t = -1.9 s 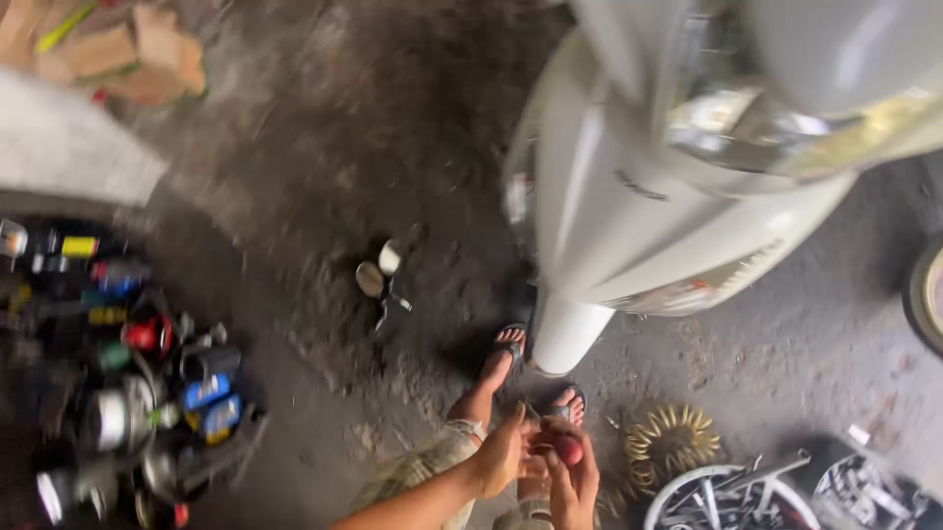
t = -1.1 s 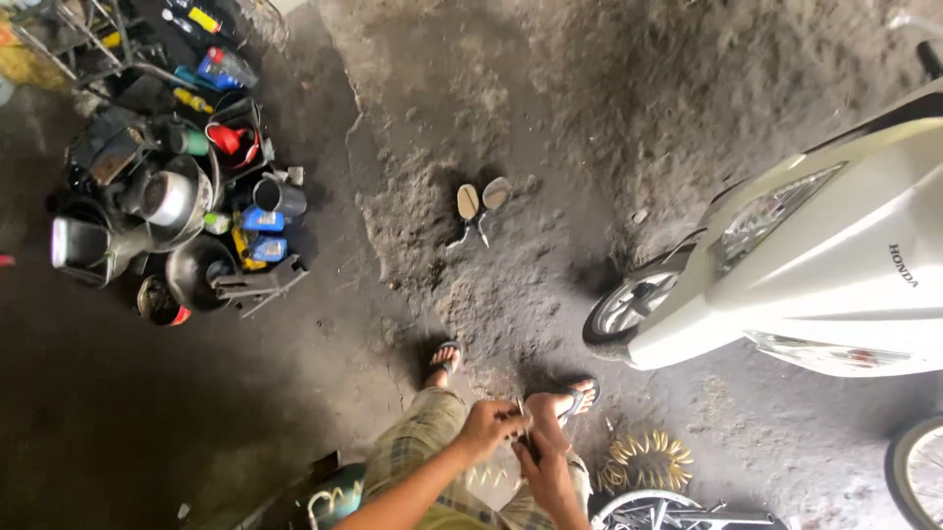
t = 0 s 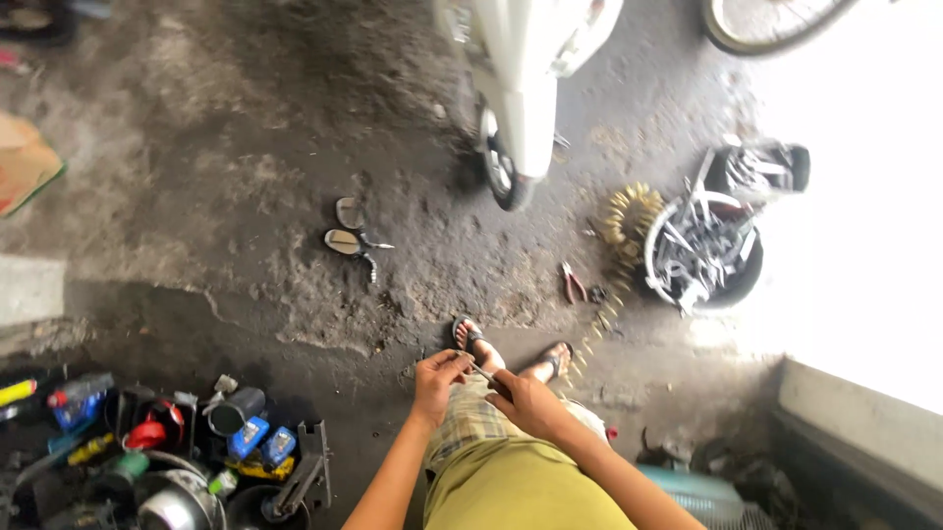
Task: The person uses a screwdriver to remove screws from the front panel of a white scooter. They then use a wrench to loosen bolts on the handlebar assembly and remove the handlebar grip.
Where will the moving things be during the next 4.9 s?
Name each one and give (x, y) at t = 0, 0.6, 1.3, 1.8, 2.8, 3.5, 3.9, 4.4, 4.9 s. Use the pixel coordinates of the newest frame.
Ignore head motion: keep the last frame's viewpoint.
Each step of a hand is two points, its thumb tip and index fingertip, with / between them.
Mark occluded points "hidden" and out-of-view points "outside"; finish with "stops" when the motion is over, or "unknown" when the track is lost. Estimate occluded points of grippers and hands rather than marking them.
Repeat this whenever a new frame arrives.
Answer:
red-handled screwdriver: (497, 386) (531, 338) (673, 367) (815, 65) outside outside outside outside outside
left hand: (464, 358)/(470, 362) (494, 293)/(508, 290) (647, 324)/(633, 340) outside outside outside outside (512, 27)/(513, 31) (510, 40)/(509, 42)
right hand: (489, 398)/(497, 390) (526, 352)/(532, 331) (671, 388)/(675, 375) (798, 82)/(803, 91) outside outside outside outside outside

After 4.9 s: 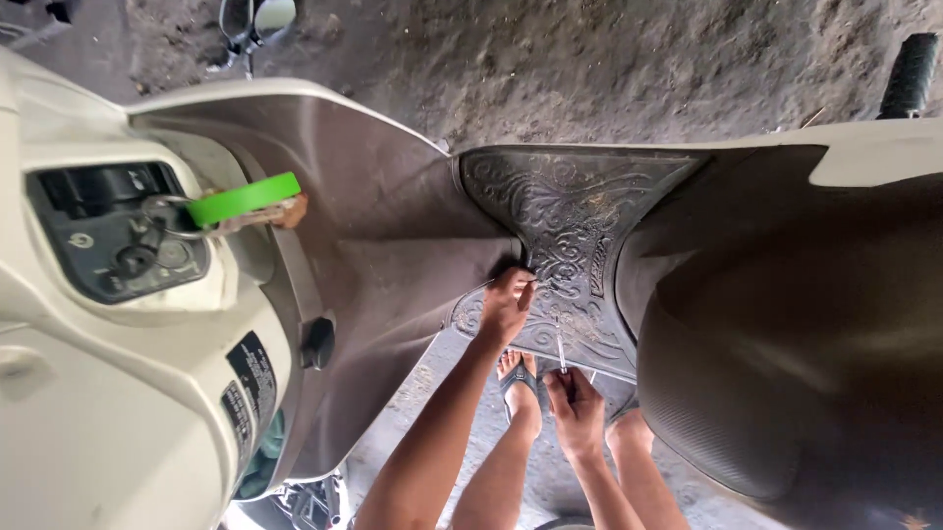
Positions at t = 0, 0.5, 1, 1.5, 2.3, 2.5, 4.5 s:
red-handled screwdriver: (564, 374) (567, 364) (569, 365) (569, 367) (564, 362) (565, 365) outside
small metal screw: (536, 283) (538, 269) (530, 266) (529, 270) (536, 290) (538, 296) outside
left hand: (534, 282)/(531, 278) (538, 276)/(538, 269) (528, 266)/(527, 260) (525, 267)/(529, 265) (516, 289)/(522, 296) (537, 292)/(529, 280) outside
right hand: (549, 375)/(551, 388) (548, 359)/(548, 373) (550, 359)/(552, 377) (550, 362)/(553, 380) (547, 359)/(549, 377) (547, 361)/(546, 375) outside

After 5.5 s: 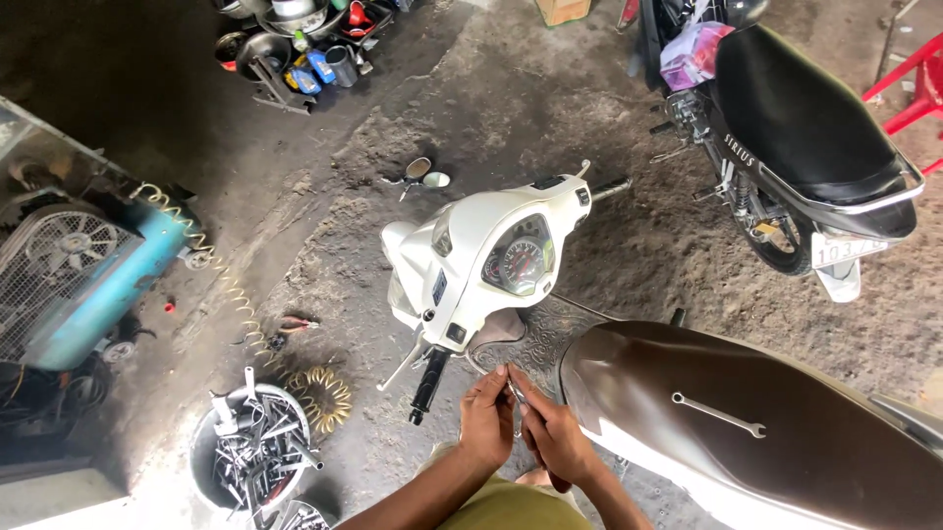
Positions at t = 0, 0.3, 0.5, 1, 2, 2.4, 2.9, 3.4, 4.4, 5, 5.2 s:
red-handled screwdriver: (526, 412) (529, 392) (527, 379) (516, 358) (554, 378) (582, 393) (596, 404) (611, 405) (590, 397) (592, 397) (599, 398)
white scooter handlebar assembly: (501, 258) (501, 258) (501, 258) (501, 258) (519, 236) (520, 242) (527, 247) stops
left hand: (499, 369)/(502, 378) (509, 361)/(513, 369) (505, 352)/(509, 359) (471, 334)/(475, 342) (476, 294)/(465, 283) (471, 287)/(465, 274) (463, 279)/(462, 272) (466, 283)/(465, 279) (476, 287)/(474, 276) (482, 283)/(480, 277) (466, 284)/(467, 280)
right hand: (526, 408)/(515, 365) (517, 386)/(525, 341) (504, 371)/(523, 333) (500, 343)/(499, 337) (542, 350)/(532, 350) (570, 366)/(559, 367) (584, 376)/(571, 376) (599, 375)/(585, 375) (575, 369)/(563, 372) (578, 371)/(566, 372) (586, 369)/(571, 372)

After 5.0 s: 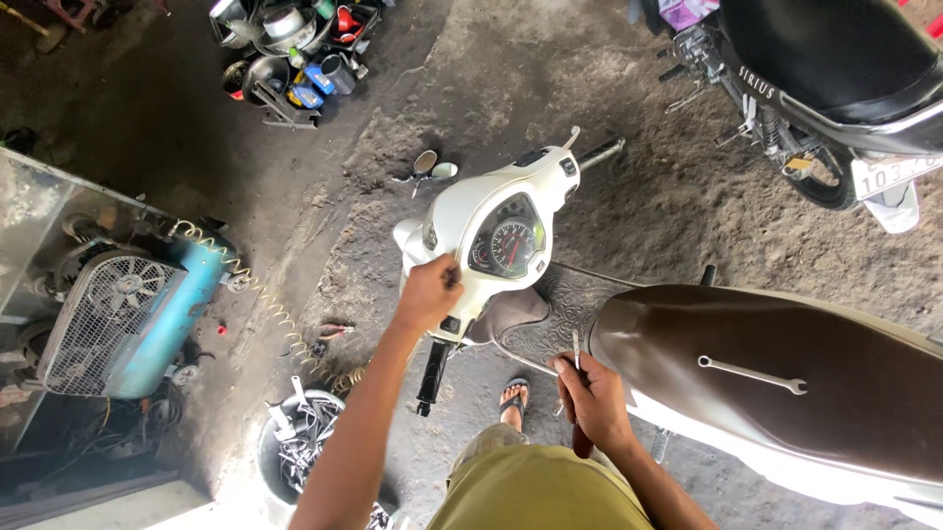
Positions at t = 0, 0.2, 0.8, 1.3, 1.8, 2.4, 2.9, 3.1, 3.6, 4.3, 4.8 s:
red-handled screwdriver: (579, 390) (586, 391) (572, 390) (582, 394) (581, 393) (586, 397) (577, 391) (557, 383) (527, 369) (545, 383) (548, 384)
left hand: (459, 286)/(456, 279) (443, 289)/(443, 285) (461, 291)/(457, 281) (450, 301)/(449, 289) (447, 289)/(446, 285) (450, 288)/(447, 284) (452, 286)/(451, 283) (457, 287)/(455, 283) (453, 303)/(450, 298) (439, 314)/(438, 310) (447, 311)/(442, 304)
right hand: (561, 365)/(550, 367) (569, 362)/(556, 367) (554, 365)/(543, 367) (564, 366)/(553, 370) (565, 367)/(552, 369) (566, 370)/(555, 372) (555, 364)/(546, 368) (534, 360)/(529, 363) (502, 352)/(502, 361) (521, 361)/(518, 367) (524, 367)/(518, 372)

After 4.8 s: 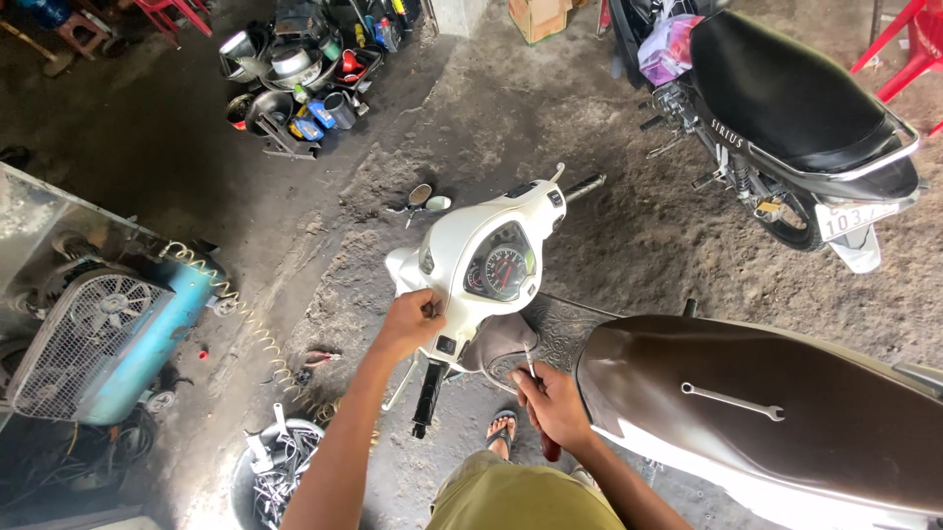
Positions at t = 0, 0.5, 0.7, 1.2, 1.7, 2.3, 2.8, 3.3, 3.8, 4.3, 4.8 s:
red-handled screwdriver: (539, 395) (560, 393) (569, 393) (570, 406) (569, 403) (551, 381) (546, 376) (609, 355) (634, 361) stops
small metal screw: hidden hidden (539, 376) (547, 380) (542, 366) (530, 352) (532, 326) hidden hidden hidden hidden
left hand: (443, 321)/(438, 314) (482, 345)/(480, 350) (533, 371)/(542, 377) (543, 381)/(552, 380) (528, 360)/(537, 358) (522, 344)/(529, 343) (528, 327)/(532, 328) (512, 199)/(508, 201) (513, 216)/(511, 210) stops
right hand: (517, 377)/(511, 382) (536, 377)/(532, 363) (549, 384)/(546, 363) (552, 405)/(551, 375) (559, 401)/(553, 364) (546, 381)/(540, 339) (536, 361)/(538, 326) (600, 328)/(600, 307) (623, 341)/(620, 322) stops

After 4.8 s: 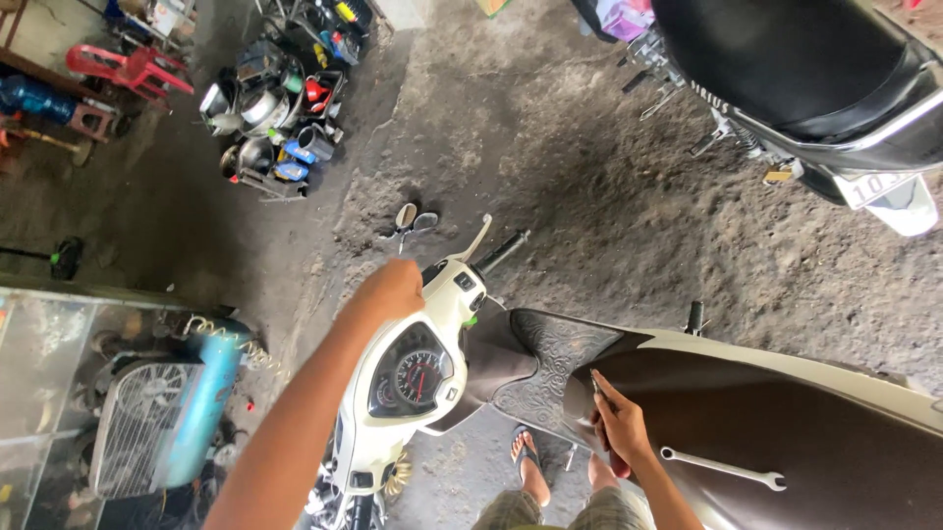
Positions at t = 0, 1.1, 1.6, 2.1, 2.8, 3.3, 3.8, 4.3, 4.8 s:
red-handled screwdriver: (607, 425) (539, 369) (525, 367) (525, 359) (528, 349) (525, 348) (517, 352) (520, 355) (527, 351)
left hand: (413, 302)/(414, 297) (435, 252)/(425, 264) (440, 256)/(428, 268) (443, 258)/(431, 261) (532, 363)/(531, 388) (535, 343)/(530, 352) (494, 341)/(507, 333) (477, 331)/(481, 319) (483, 339)/(484, 330)
right hand: (596, 400)/(593, 374) (523, 343)/(500, 323) (507, 338)/(488, 319) (496, 335)/(485, 338) (489, 321)/(486, 335) (506, 311)/(500, 319) (533, 381)/(547, 353) (545, 374)/(548, 367) (552, 367)/(557, 349)

